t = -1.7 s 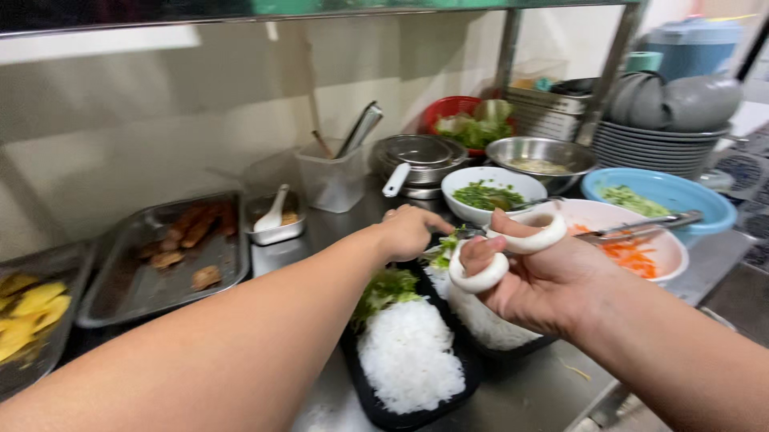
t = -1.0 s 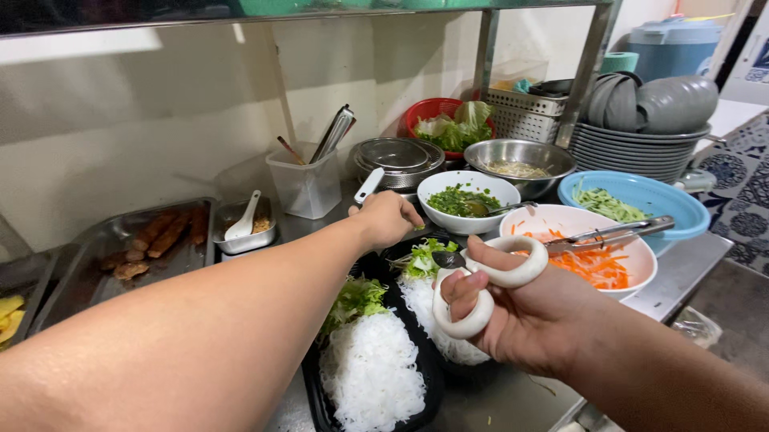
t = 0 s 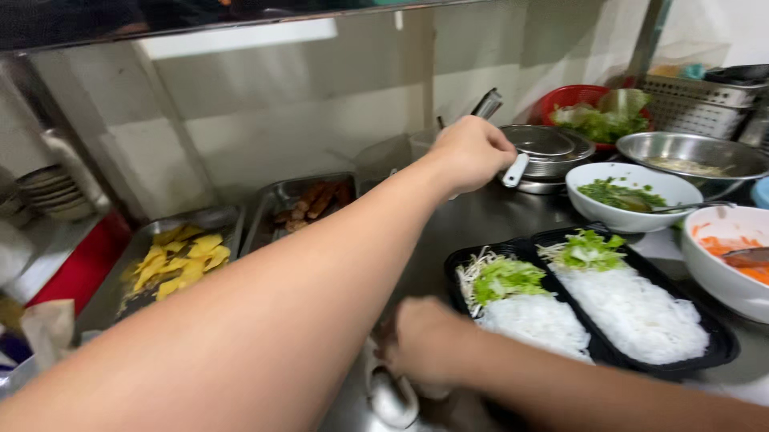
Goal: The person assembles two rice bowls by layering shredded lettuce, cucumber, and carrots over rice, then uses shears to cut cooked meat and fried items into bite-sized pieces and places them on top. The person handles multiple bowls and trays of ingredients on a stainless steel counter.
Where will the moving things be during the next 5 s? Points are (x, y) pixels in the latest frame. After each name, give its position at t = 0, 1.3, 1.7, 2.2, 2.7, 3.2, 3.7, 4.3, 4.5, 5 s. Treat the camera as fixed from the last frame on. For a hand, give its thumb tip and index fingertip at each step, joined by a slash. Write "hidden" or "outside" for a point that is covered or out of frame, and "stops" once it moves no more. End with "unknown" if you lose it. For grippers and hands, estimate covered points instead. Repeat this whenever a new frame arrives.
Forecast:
white-handled kitchen shears: (387, 384) (396, 318) stops
black tray of rice noodles: (519, 306) (492, 299) (488, 305) (490, 314) (468, 326) (469, 295) stops
black tray of rice noodles: (627, 298) (556, 284) (564, 283) (569, 284) (576, 315) (606, 303) stops
handful of shredded cucumber: hidden hidden hidden hidden hidden hidden (734, 235) outside outside (707, 154)
left hand: (510, 157)/(512, 154) (427, 283)/(409, 285) (425, 274)/(408, 281) (431, 254)/(423, 266) (439, 242)/(430, 257) (468, 227)/(450, 236) (448, 198)/(428, 214) (383, 240)/(362, 253) (385, 237)/(365, 250) (533, 177)/(528, 182)
right hand: (394, 351)/(396, 340) (587, 249)/(587, 253) (620, 232)/(609, 229) (552, 229)/(551, 220) (600, 266)/(617, 271) (747, 180)/(765, 187) outside/(757, 213) outside outside (761, 134)/(740, 141)

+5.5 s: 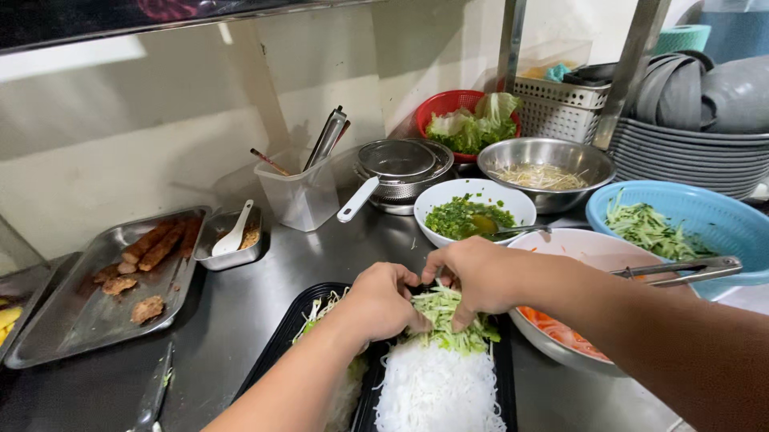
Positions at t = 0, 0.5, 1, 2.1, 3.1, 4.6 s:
black tray of rice noodles: (306, 348) (306, 348) (306, 348) (317, 349) (313, 349) (325, 372)
handful of shredded cucumber: hidden hidden hidden (638, 229) (678, 195) (327, 312)
left hand: (429, 330)/(415, 292) (432, 319)/(419, 296) (284, 315)/(265, 314) (280, 358)/(270, 361) (276, 349)/(269, 348) (316, 299)/(316, 277)
right hand: (467, 329)/(438, 285) (463, 242)/(457, 231) (341, 313)/(336, 288) (626, 240)/(631, 221) (669, 190)/(671, 201) (322, 266)/(327, 255)

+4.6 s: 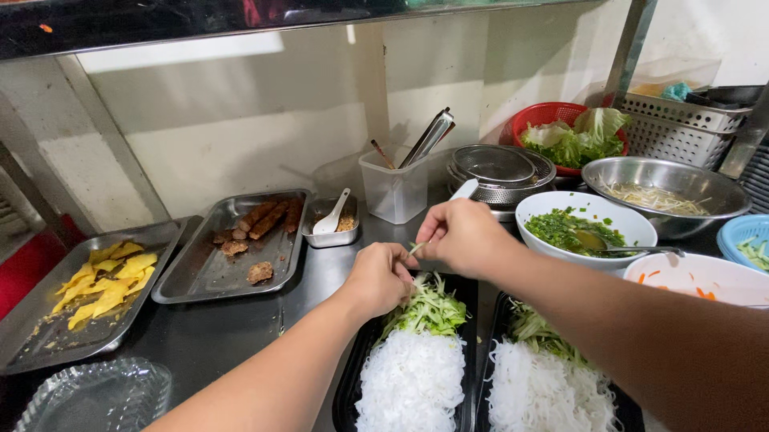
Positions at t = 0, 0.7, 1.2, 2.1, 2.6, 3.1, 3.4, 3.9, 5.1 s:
black tray of rice noodles: (411, 360) (412, 365) (400, 372) (412, 343) stops
black tray of rice noodles: (553, 378) (553, 378) (524, 370) (517, 344) stops
metal tongs with locking ring: (763, 321) (763, 321) (763, 321) (746, 313) (738, 310) (757, 324) (758, 333) (665, 307) (513, 247)
handful of shredded cucumber: (543, 332) (543, 332) (499, 305) (482, 293) stops
handful of shredded cucumber: (427, 302) (422, 308) (399, 319) (384, 321) stops
portion of shredded carrot: hidden hidden hidden hidden hidden hidden hidden (648, 310) (496, 275)
left hand: (409, 289)/(410, 269) (370, 330)/(358, 329) (354, 349)/(346, 350) (443, 256)/(428, 246) (595, 243)/(579, 241) (549, 250)/(540, 252) (599, 291)/(582, 298) (618, 325)/(615, 343) (582, 330)/(542, 320)
right hand: (425, 259)/(430, 249) (480, 290)/(465, 272) (562, 335)/(566, 317) outside/(766, 313) outside outside outside (711, 325)/(734, 318) (540, 253)/(556, 228)

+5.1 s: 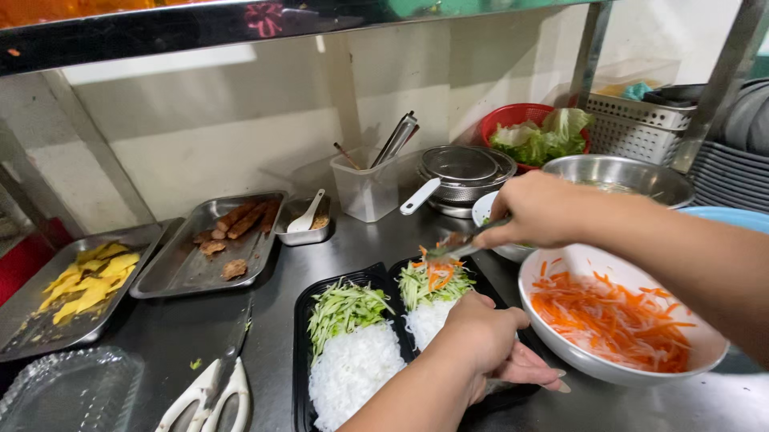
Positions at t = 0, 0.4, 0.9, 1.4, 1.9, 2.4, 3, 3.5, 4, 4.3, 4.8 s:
metal tongs with locking ring: (466, 242) (472, 243) (598, 292) (658, 261) (645, 265) (377, 283) (405, 224) (601, 274) (626, 243) (624, 258) (586, 290)
portion of shredded carrot: hidden hidden (551, 299) (592, 250) (588, 255) (363, 301) (371, 301) stops
left hand: (518, 316)/(490, 310) (517, 308)/(493, 304) (536, 315)/(522, 308) (538, 322)/(513, 300) (507, 291)/(486, 275) (277, 285)/(282, 287) (270, 292)/(277, 297) (408, 272)/(410, 277) (368, 271)/(370, 277) (301, 290)/(303, 298) (215, 332)/(217, 337)
right hand: (481, 247)/(500, 224) (494, 245)/(520, 236) (623, 299)/(658, 299) (698, 269)/outside (708, 266)/(754, 300) (396, 272)/(430, 267) (433, 210)/(467, 217) (645, 256)/(657, 255) (640, 248)/(703, 232) (648, 278)/(667, 247) (446, 233)/(462, 214)

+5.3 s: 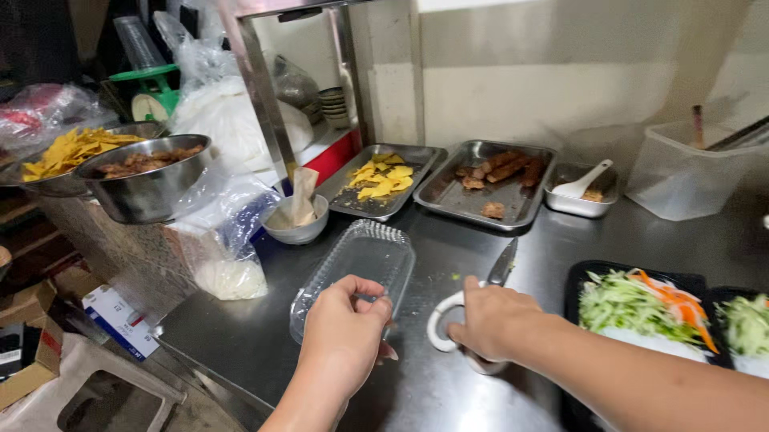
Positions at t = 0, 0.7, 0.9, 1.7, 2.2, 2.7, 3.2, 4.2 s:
white-handled kitchen shears: (478, 302) outside outside outside outside (523, 180) (654, 288) (668, 325)
black tray of rice noodles: (643, 336) (643, 336) (643, 336) (643, 336) (643, 336) (643, 336) (629, 370) (560, 296)
long steel tongs: (739, 136) (739, 136) outside (690, 48) (608, 153) (502, 246) (434, 209) (464, 266)
handful of shredded cucumber: (627, 306) (627, 306) (627, 306) (627, 306) (627, 306) (627, 306) (608, 301) (551, 251)
portion of shredded carrot: (676, 302) (676, 302) (676, 302) (676, 302) (676, 302) (676, 302) (642, 287) (588, 249)
piece of grilled meat: (493, 210) (493, 210) (493, 210) (493, 210) (493, 210) (493, 210) (493, 210) (539, 215)
left hand: (388, 297)/(384, 298) outside outside outside (584, 215)/(575, 187) (513, 241)/(512, 262) (439, 203)/(426, 219) (439, 259)/(430, 282)
right hand: (455, 333)/(480, 298) (752, 276)/(727, 276) outside outside/(746, 268) (697, 172)/(665, 192) (505, 190)/(492, 209) (665, 324)/(690, 313) (676, 374)/(714, 333)

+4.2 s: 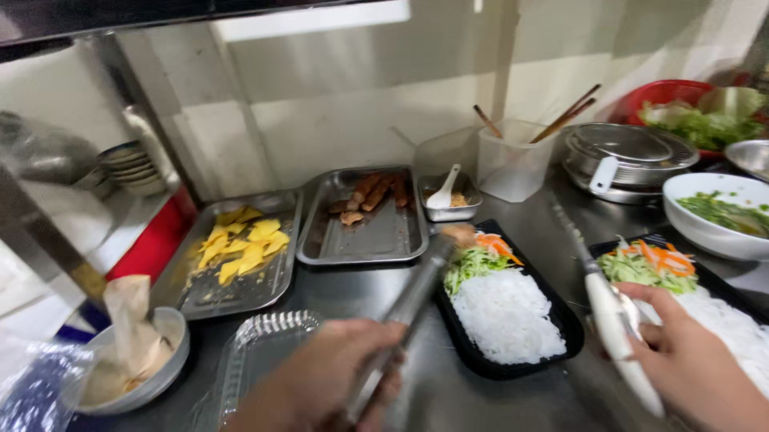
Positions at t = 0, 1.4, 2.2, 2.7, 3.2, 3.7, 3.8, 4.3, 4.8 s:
white-handled kitchen shears: (601, 300) (561, 327) (605, 350) (603, 356) (574, 344) (577, 360) (581, 364) (599, 364) (654, 350)
long steel tongs: (406, 318) (425, 326) (452, 340) (442, 336) (432, 341) (455, 352) (459, 355) (458, 346) (469, 321)
piece of grilled meat: (458, 235) (488, 269) (513, 274) (506, 276) (498, 278) (505, 287) (503, 287) (502, 283) (516, 281)
left hand: (391, 330)/(391, 362) (427, 318)/(423, 348) (454, 332)/(455, 363) (446, 329)/(443, 360) (434, 333)/(434, 365) (458, 343)/(459, 377) (464, 344)/(465, 378) (460, 339)/(458, 368) (472, 331)/(452, 355)
right hand: (609, 335)/(611, 287) (544, 283)/(562, 371) (588, 293)/(585, 369) (581, 295)/(580, 381) (556, 306)/(563, 355) (560, 316)/(565, 365) (549, 324)/(567, 369) (579, 299)/(599, 382) (640, 270)/(646, 369)

